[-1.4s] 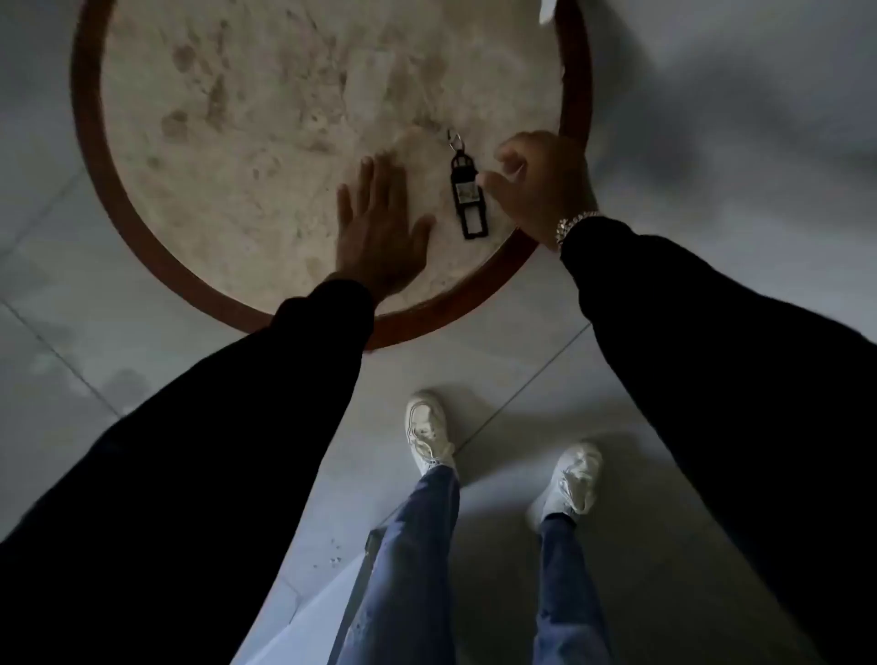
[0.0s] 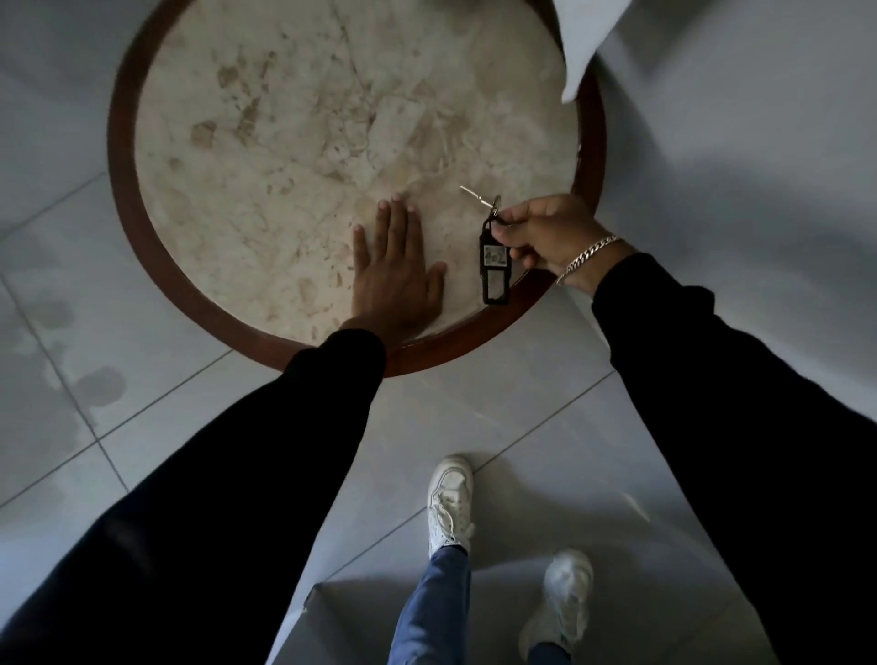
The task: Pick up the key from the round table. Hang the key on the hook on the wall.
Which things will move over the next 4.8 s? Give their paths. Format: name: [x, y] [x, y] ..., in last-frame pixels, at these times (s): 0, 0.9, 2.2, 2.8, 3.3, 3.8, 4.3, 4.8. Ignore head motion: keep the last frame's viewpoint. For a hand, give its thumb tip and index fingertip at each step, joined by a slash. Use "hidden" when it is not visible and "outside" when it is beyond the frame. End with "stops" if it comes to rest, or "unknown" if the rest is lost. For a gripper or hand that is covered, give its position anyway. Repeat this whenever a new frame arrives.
left hand: [439, 262]/[405, 208] outside unknown

